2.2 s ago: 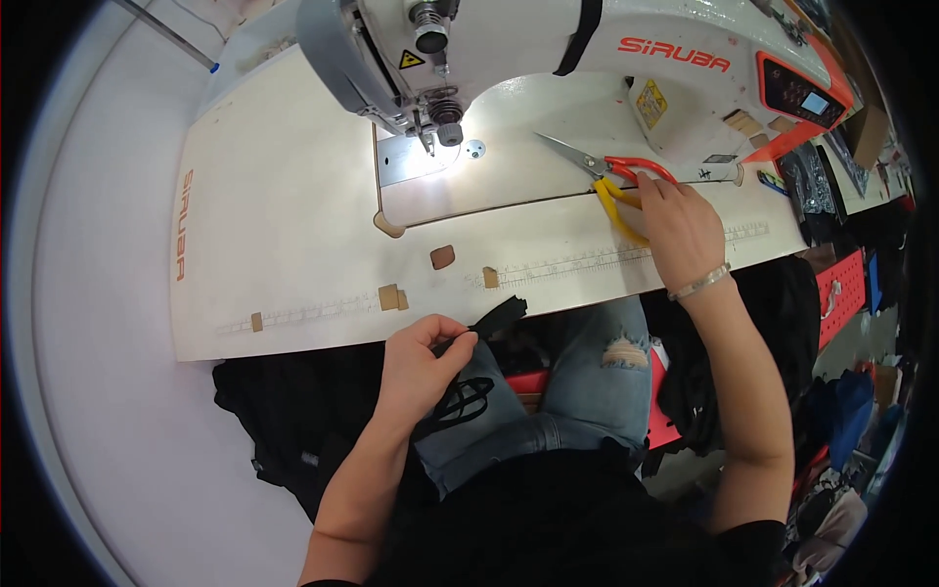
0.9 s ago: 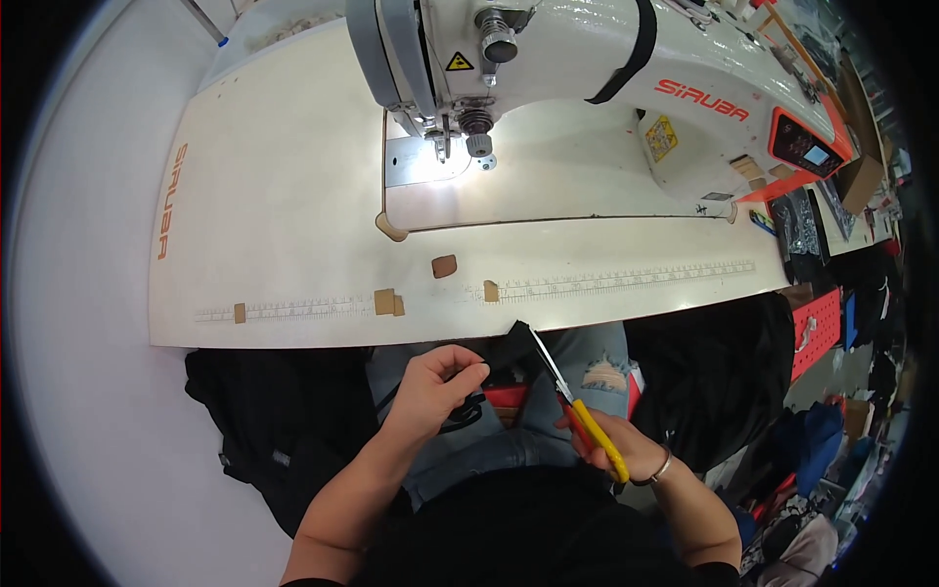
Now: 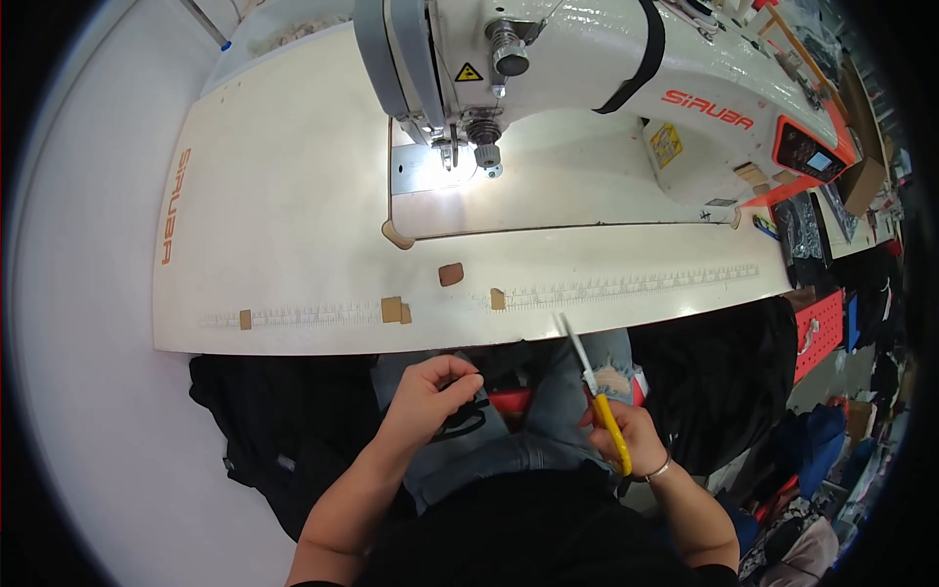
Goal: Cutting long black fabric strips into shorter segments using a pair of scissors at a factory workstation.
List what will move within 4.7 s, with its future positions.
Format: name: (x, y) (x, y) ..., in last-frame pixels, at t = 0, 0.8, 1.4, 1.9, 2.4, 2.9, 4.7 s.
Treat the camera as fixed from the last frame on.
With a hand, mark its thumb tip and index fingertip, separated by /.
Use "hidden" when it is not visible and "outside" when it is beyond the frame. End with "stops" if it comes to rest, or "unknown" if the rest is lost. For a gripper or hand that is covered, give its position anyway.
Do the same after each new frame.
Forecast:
red and yellow scissors: (599, 399) (634, 341) (621, 307) (577, 401) (552, 399) (556, 398) (520, 364)
bundle of long black fabric strips: (481, 377) (514, 381) (507, 341) (501, 323) (500, 323) (498, 324) (440, 351)
left hand: (478, 380)/(478, 376) (508, 391)/(503, 385) (500, 345)/(491, 340) (493, 328)/(484, 325) (499, 327)/(486, 323) (494, 327)/(483, 320) (490, 290)/(481, 292)
right hand: (578, 443)/(582, 424) (557, 383)/(591, 356) (572, 342)/(607, 326) (548, 447)/(564, 427) (532, 440)/(543, 431) (534, 435)/(542, 433) (499, 402)/(515, 408)

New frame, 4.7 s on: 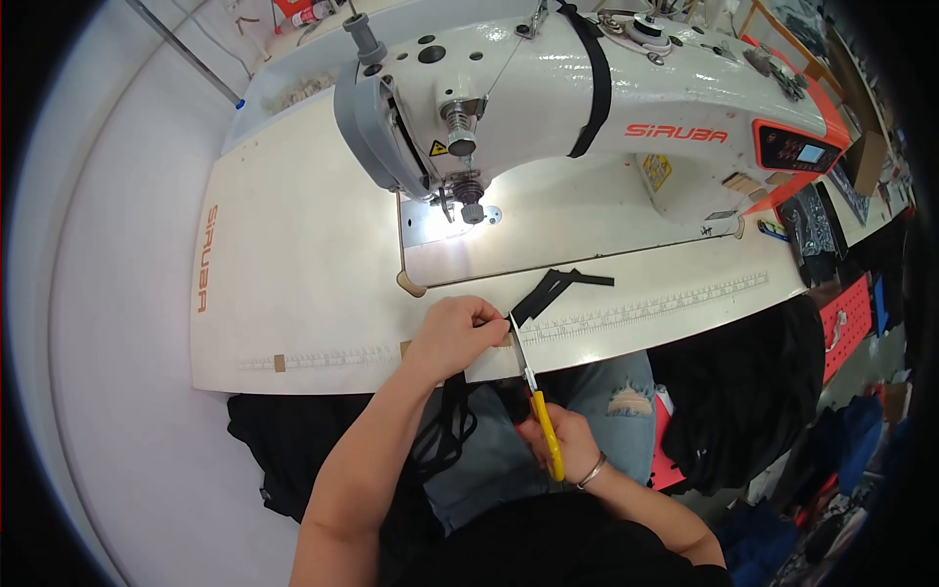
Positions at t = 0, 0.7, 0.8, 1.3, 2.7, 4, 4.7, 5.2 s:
red and yellow scissors: (536, 393) (542, 392) (559, 380) (598, 333) (634, 331) (660, 359) (655, 418) (642, 413)
bundle of long black fabric strips: (458, 384) (452, 392) (454, 392) (524, 378) (523, 383) (494, 405) (574, 421) (573, 424)
left hand: (501, 326)/(494, 328) (495, 335)/(492, 336) (496, 339)/(494, 338) (531, 383)/(532, 368) (518, 400)/(515, 374) (479, 415)/(483, 399) (554, 432)/(561, 428) (583, 454)/(616, 390)
right hand: (516, 429)/(533, 434) (530, 432)/(551, 427) (535, 423)/(556, 420) (546, 381)/(569, 360) (582, 364)/(604, 353) (588, 400)/(624, 376) (603, 430)/(640, 431) (611, 439)/(657, 429)

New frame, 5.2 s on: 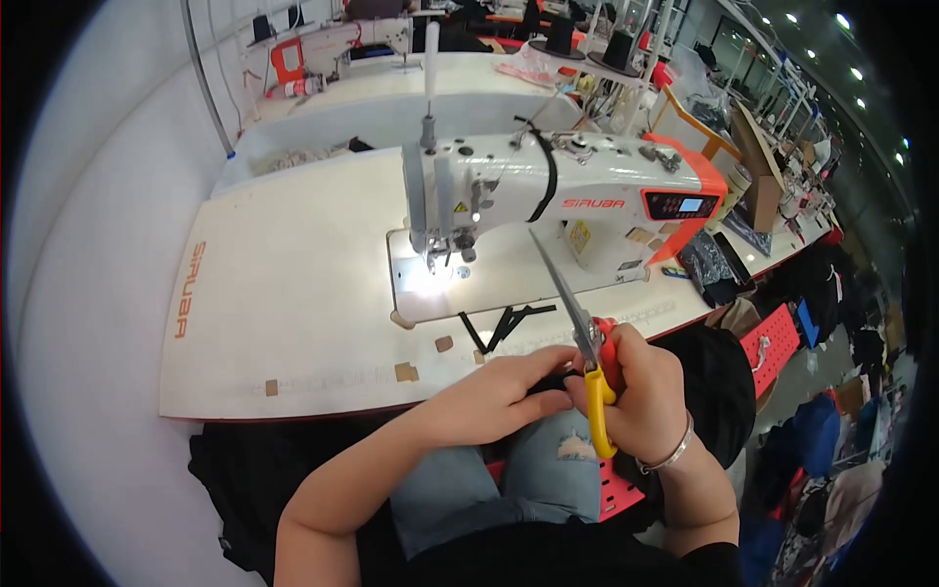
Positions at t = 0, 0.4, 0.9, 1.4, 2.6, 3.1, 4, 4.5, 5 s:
red and yellow scissors: (594, 358) (592, 370) (570, 363) (548, 345) (551, 458) (517, 458) (497, 449) (514, 441) (550, 328)
bundle of long black fabric strips: (552, 382) (548, 408) (500, 399) (485, 389) (479, 386) (480, 384) (477, 386) (465, 386) (464, 386)
bunch of short black fabric pieces: (509, 321) (509, 321) (509, 321) (509, 321) (509, 321) (509, 321) (509, 321) (509, 321) (529, 281)
left hand: (563, 402)/(573, 361) (542, 412)/(531, 420) (492, 406)/(484, 412) (479, 389)/(469, 389) (473, 391)/(462, 391) (475, 388)/(462, 392) (472, 391)/(461, 391) (468, 387)/(457, 390) (462, 388)/(450, 390)
right hand: (579, 385)/(606, 362) (564, 401)/(587, 385) (537, 392)/(556, 382) (536, 375)/(559, 365) (546, 489)/(542, 477) (517, 485)/(508, 480) (486, 472)/(498, 474) (508, 459)/(522, 466) (547, 358)/(574, 358)

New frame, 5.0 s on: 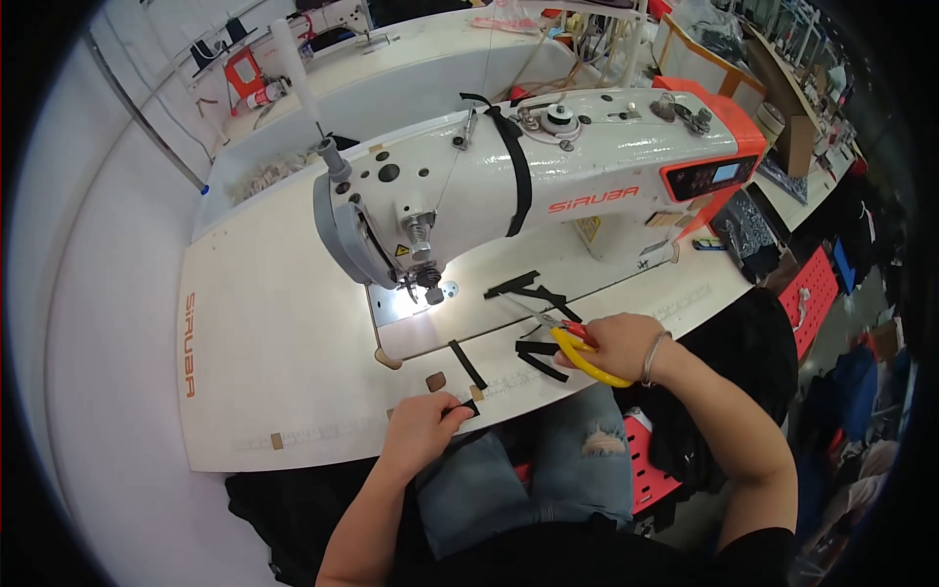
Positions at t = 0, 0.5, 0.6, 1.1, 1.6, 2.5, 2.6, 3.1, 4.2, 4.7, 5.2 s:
red and yellow scissors: (560, 333) (465, 356) (495, 323) (554, 373) (593, 390) (591, 365) (596, 363) (552, 357) (520, 475) (512, 471) (508, 464)
bundle of long black fabric strips: (468, 408) (457, 416) (466, 410) (498, 408) (524, 420) (515, 424) (505, 426) (489, 406) hidden (483, 403) (480, 407)
short black fabric strip: (468, 364) (468, 364) (468, 364) (468, 364) (469, 359) (529, 292) stops
bunch of short black fabric pieces: (540, 357) (572, 308) (579, 298) stops
left hand: (466, 412)/(455, 413) (458, 420)/(448, 420) (465, 415)/(457, 415) (497, 414)/(496, 411) (484, 386)/(476, 372) (506, 434)/(501, 441) (492, 436)/(485, 435) (480, 414)/(467, 412) unknown
right hand: (557, 373)/(592, 363) (488, 371)/(502, 349) (509, 337)/(522, 318) (513, 408)/(527, 389) (555, 414)/(574, 398) (558, 403)/(573, 383) (558, 399)/(573, 381) (549, 383)/(567, 362) (518, 499)/(515, 500) (504, 494)/(505, 498) (499, 490)/(502, 491)

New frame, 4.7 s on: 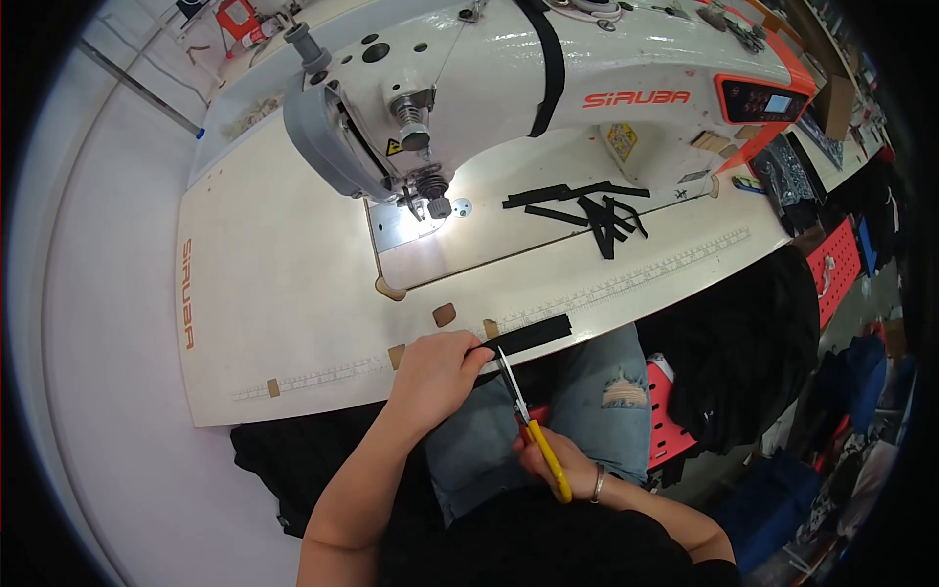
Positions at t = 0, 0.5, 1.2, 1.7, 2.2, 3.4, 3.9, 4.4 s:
red and yellow scissors: (528, 421) (524, 414) (529, 407) (530, 408) (535, 405) (570, 303) (592, 294) (583, 286)
bundle of long black fabric strips: (499, 343) (495, 348) (495, 348) (495, 347) (494, 346) (518, 352) (509, 362) (500, 362)
left hand: (488, 352)/(474, 357) (487, 354)/(474, 355) (487, 355)/(473, 356) (487, 355)/(473, 355) (487, 355)/(473, 356) (514, 359)/(505, 355) (493, 375)/(484, 377) (498, 383)/(484, 372)
right hand: (518, 449)/(519, 452) (512, 444)/(516, 443) (515, 439)/(523, 435) (514, 436)/(524, 437) (522, 430)/(537, 443) (536, 354)/(553, 332) (560, 335)/(580, 313) (558, 330)/(578, 307)

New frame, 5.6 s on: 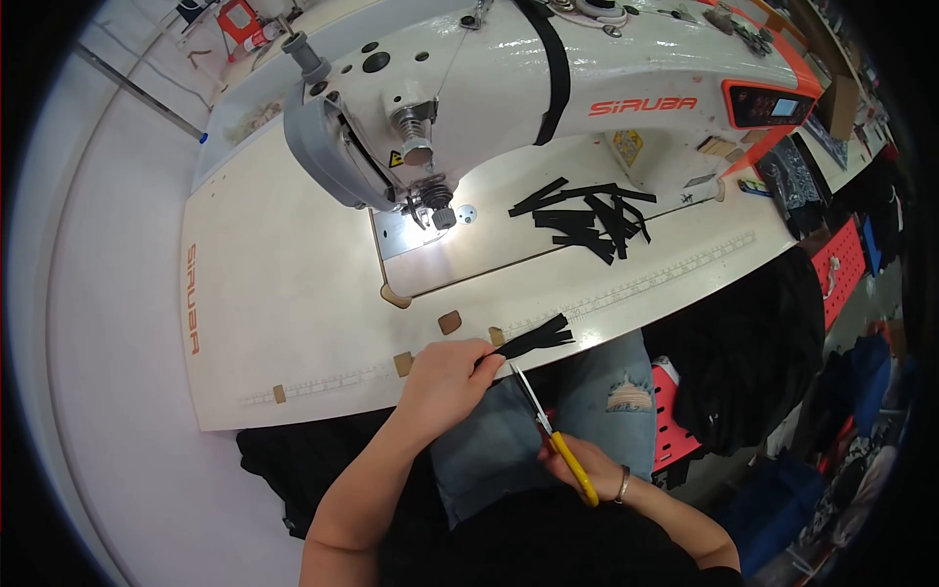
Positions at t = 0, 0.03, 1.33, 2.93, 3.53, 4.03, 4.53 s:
red and yellow scissors: (550, 431) (549, 430) (537, 415) (638, 333) (645, 326) (617, 324) (633, 332)
bundle of long black fabric strips: (508, 349) (507, 350) (497, 350) (567, 381) (545, 379) (524, 374) (513, 351)
left hand: (497, 359)/(486, 365) (497, 359)/(486, 365) (496, 356)/(486, 362) (561, 389)/(574, 372) (524, 389)/(525, 402) (502, 387)/(494, 388) (503, 362)/(493, 363)
right hand: (547, 465)/(545, 455) (545, 463)/(543, 454) (522, 438)/(538, 451) (591, 378)/(615, 354) (586, 371)/(610, 348) (575, 355)/(598, 339) (591, 375)/(618, 360)

